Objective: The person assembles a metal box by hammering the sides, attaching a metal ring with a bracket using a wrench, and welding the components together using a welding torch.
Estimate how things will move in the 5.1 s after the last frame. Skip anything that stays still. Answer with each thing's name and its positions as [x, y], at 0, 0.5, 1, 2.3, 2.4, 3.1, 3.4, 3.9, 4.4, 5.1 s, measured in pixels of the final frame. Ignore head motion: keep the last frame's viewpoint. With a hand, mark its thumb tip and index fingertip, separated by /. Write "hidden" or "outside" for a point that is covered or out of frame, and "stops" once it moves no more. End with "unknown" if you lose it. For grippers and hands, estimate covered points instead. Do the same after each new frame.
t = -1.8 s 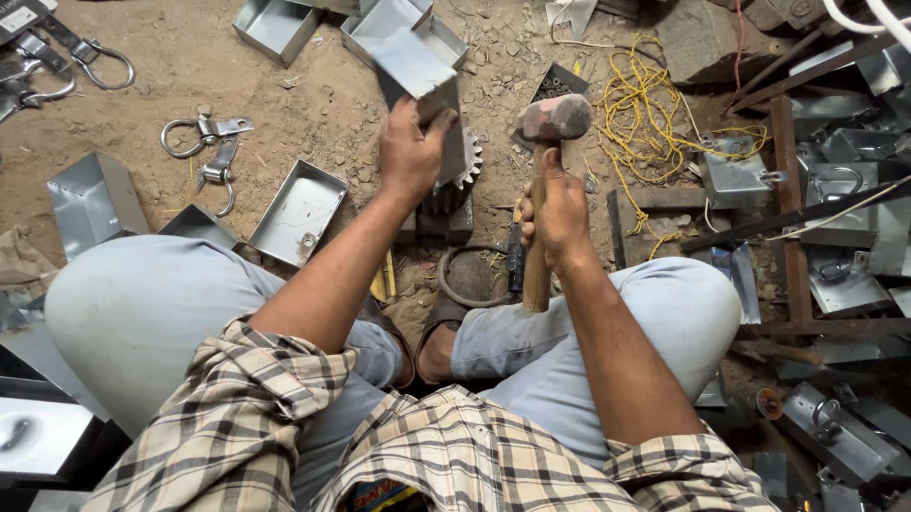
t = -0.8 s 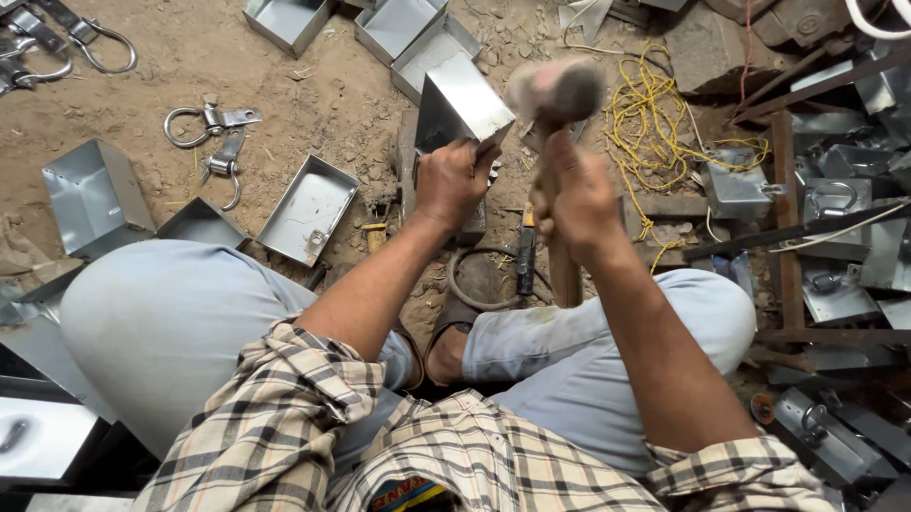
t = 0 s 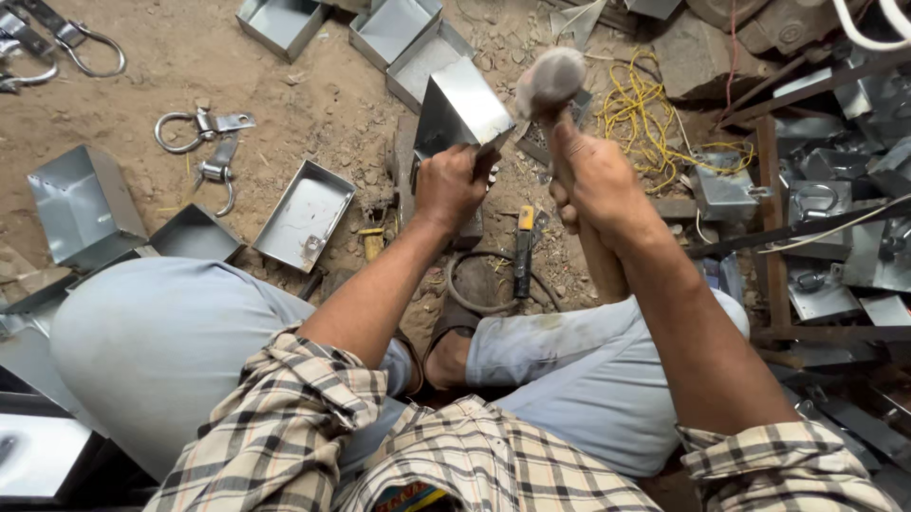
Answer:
wooden-handled hammer: [574, 159] [570, 165] [545, 169] [546, 171] [542, 174] [541, 177] [544, 171] [534, 169] [535, 170] [609, 220]
right hand: [564, 125]/[557, 174] [574, 123]/[555, 176] [548, 148]/[536, 193] [551, 149]/[544, 194] [544, 153]/[539, 197] [551, 146]/[542, 190] [556, 139]/[544, 183] [539, 148]/[530, 192] [547, 151]/[536, 193] [600, 190]/[592, 217]

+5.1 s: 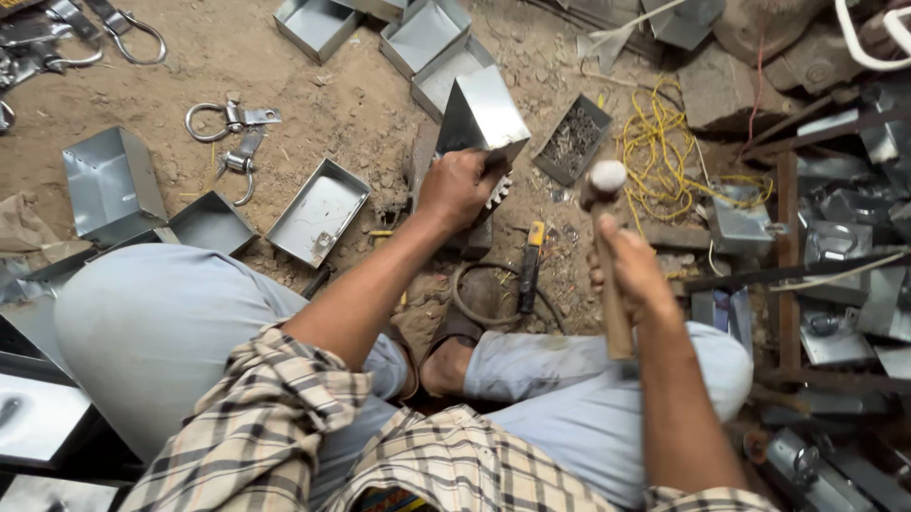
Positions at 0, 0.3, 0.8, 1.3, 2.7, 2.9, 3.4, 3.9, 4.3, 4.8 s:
deep rectangular sheet-metal box: [481, 125] [487, 145] [428, 75] [414, 78] [443, 186] [457, 179] [475, 191] [472, 181] [464, 186] [460, 188]
wooden-handled hammer: [608, 249] [588, 269] [577, 268] [571, 271] [562, 257] stops
left hand: [501, 170]/[494, 172] [502, 162]/[480, 182] [465, 183]/[462, 188] [449, 164]/[453, 197] [393, 139]/[413, 155] [393, 151]/[413, 161] [415, 164]/[439, 170] [411, 152]/[429, 169] [405, 156]/[429, 166] [407, 159]/[431, 170]
right hand: [606, 219]/[597, 245] [570, 254]/[575, 268] [572, 252]/[570, 257] [574, 270]/[568, 268] [518, 270]/[520, 214] [505, 314]/[520, 217] [502, 282]/[530, 223] [499, 276]/[526, 221] [493, 277]/[521, 219] [482, 277]/[512, 224]

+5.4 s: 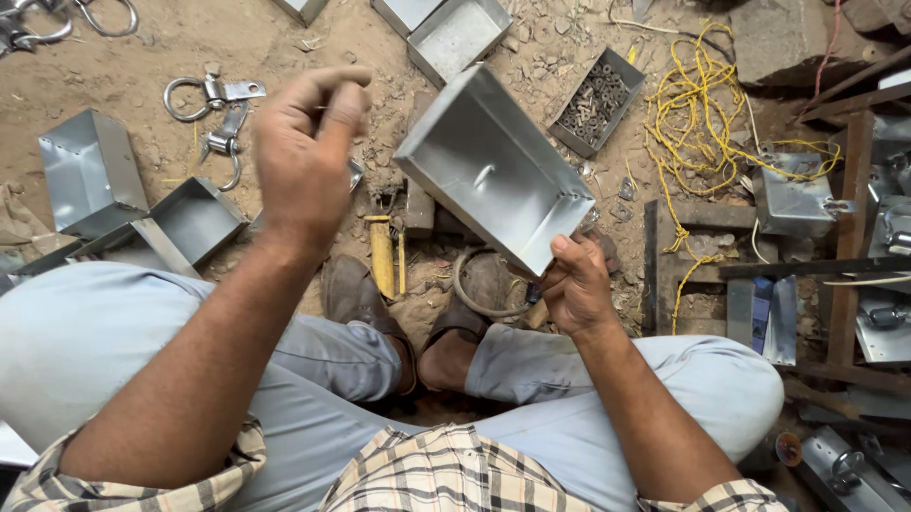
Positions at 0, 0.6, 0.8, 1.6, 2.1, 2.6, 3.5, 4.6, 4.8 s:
deep rectangular sheet-metal box: [494, 168] [517, 170] [521, 169] [517, 172] [501, 155] [480, 129] stops
wooden-handled hammer: [572, 279] [572, 279] [572, 279] [572, 279] [572, 279] [572, 279] [572, 279] [552, 271] [557, 267]
left hand: [358, 80]/[371, 74] [443, 166]/[453, 115] [441, 174]/[458, 120] [400, 120]/[414, 101] [385, 107]/[401, 96] [375, 102]/[393, 92] [342, 92]/[356, 84] [300, 248]/[291, 250] [295, 248]/[286, 250]
right hand: [558, 240]/[539, 222] [567, 248]/[537, 215] [567, 249]/[537, 214] [554, 232]/[535, 227] [501, 213]/[496, 215] [517, 232]/[489, 237] [566, 226]/[577, 224] [558, 262]/[584, 277] [542, 270]/[570, 287]

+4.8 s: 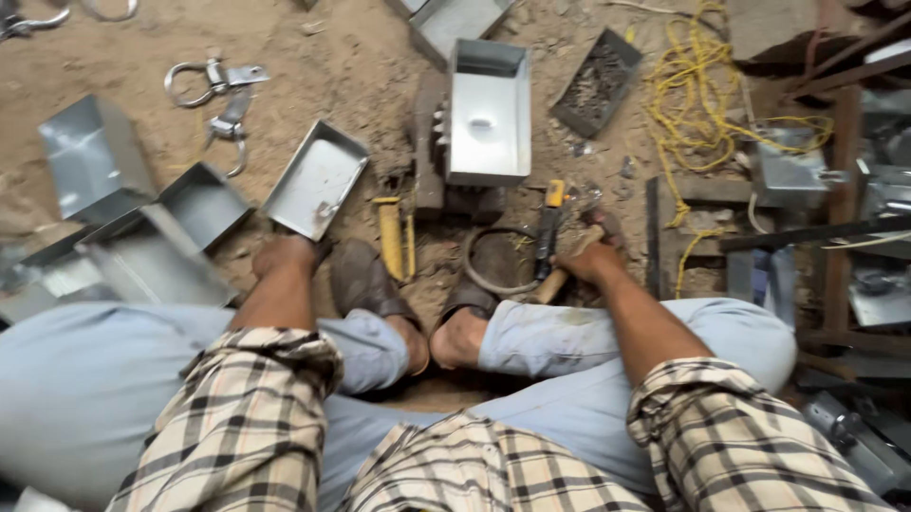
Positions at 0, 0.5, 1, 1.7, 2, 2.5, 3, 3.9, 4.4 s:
wooden-handled hammer: [578, 253] [585, 249] [607, 249] [672, 199] [681, 188] [694, 161] [654, 143] [619, 159] [637, 173]
dark steel chisel: [317, 270] [322, 252] [328, 260] [336, 273] [413, 190] [503, 98] [503, 97] [507, 98] [500, 95]
left hand: [307, 251]/[298, 255] [298, 252]/[298, 257] [304, 250]/[300, 250] [334, 261]/[333, 266] [411, 165]/[403, 178] [512, 103]/[510, 68] [512, 107]/[505, 102] [524, 106]/[515, 91] [510, 93]/[505, 93]
right hand: [553, 260]/[582, 275] [563, 253]/[564, 265] [590, 236]/[586, 241] [636, 170]/[631, 186] [627, 162]/[623, 177] [628, 154]/[616, 168] [613, 150]/[596, 172] [618, 147]/[598, 180] [624, 163]/[601, 190]

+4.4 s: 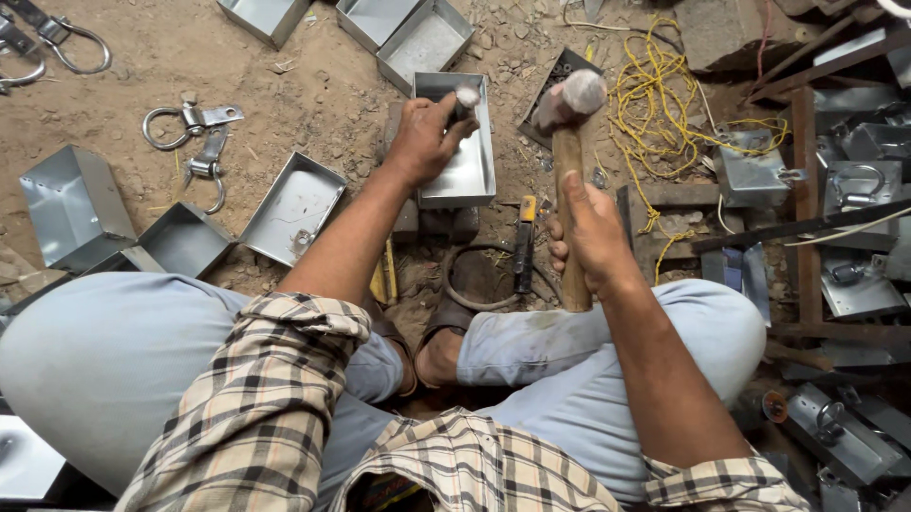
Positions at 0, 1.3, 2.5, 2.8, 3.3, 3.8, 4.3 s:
wooden-handled hammer: [571, 178] [583, 263] stops
dark steel chisel: [460, 117] [301, 182] [317, 224] stops
metal ring with bracket: [205, 168] [205, 168] [218, 157] [224, 158] [226, 170] [197, 153] [138, 119]
left hand: [470, 115]/[466, 115] [332, 184]/[310, 193] [232, 178]/[195, 164] [244, 183]/[199, 165] [240, 154]/[204, 149] [73, 60]/[112, 80] [97, 98]/[143, 104]
right hand: [573, 173]/[557, 199] [565, 249]/[578, 256] [548, 235]/[568, 206] [549, 237]/[567, 208] [554, 234]/[572, 209] [429, 272]/[424, 244] [330, 261]/[321, 218]

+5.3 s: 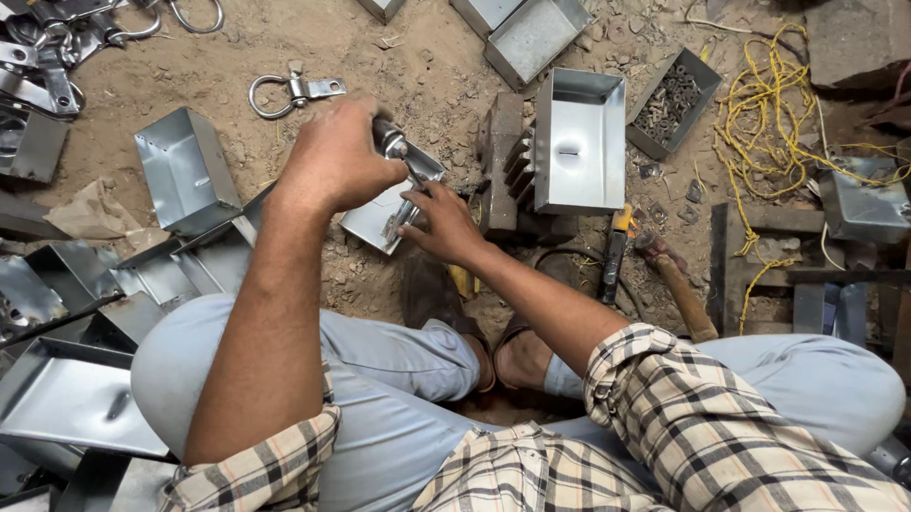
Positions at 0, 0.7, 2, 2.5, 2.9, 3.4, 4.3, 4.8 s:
metal ring with bracket: [391, 142] [469, 157] [421, 110] [434, 120] [524, 188] [523, 194] [514, 186] [536, 217]
steel wrench: hidden hidden hidden [528, 240] [571, 227] [651, 205] [569, 250] [562, 252]
left hand: [398, 165]/[380, 129] [473, 200]/[458, 104] [410, 57]/[431, 101] [420, 77]/[443, 110] [504, 131]/[521, 181] [511, 143]/[528, 186] [498, 146]/[511, 183] [527, 167]/[538, 208]
right hand: [401, 233]/[404, 191] [511, 123]/[498, 122] [429, 214]/[420, 209] [529, 202]/[509, 206] [556, 228]/[560, 222] [646, 226]/[636, 208] [585, 294]/[578, 235] [575, 277]/[565, 241]

